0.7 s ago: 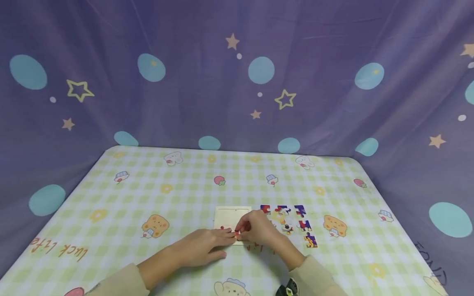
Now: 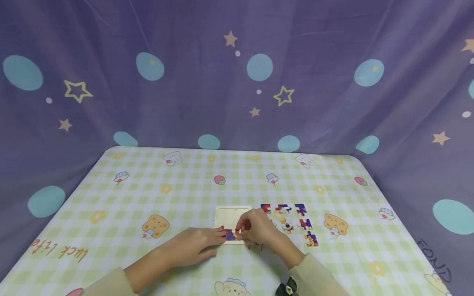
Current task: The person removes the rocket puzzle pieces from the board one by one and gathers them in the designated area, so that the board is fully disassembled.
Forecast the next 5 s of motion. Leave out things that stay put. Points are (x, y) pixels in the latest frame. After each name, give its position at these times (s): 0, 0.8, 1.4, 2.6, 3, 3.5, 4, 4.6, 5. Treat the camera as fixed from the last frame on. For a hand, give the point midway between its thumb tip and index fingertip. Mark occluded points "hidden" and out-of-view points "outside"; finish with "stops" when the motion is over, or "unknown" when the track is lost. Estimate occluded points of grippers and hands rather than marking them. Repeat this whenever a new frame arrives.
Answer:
purple and red puzzle piece: (233, 235) (232, 235) (232, 235) (251, 234) (268, 235) (286, 243) (290, 242) stops
right hand: (232, 234) (230, 231) (227, 232) (247, 229) (263, 231) (282, 238) (287, 239) (287, 238) (280, 235)

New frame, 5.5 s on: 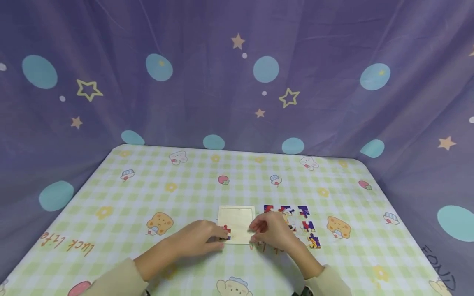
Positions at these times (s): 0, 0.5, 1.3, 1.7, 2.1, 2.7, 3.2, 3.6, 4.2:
blue and red puzzle piece: (227, 233) (227, 233) (225, 233) (224, 233) (224, 233) (227, 232) (245, 233) (264, 241) (273, 241)
left hand: (221, 242) (222, 229) (221, 224) stops
right hand: (245, 234) (230, 235) (220, 232) (220, 231) (220, 228) (222, 227) (242, 228) (259, 234) (268, 234)

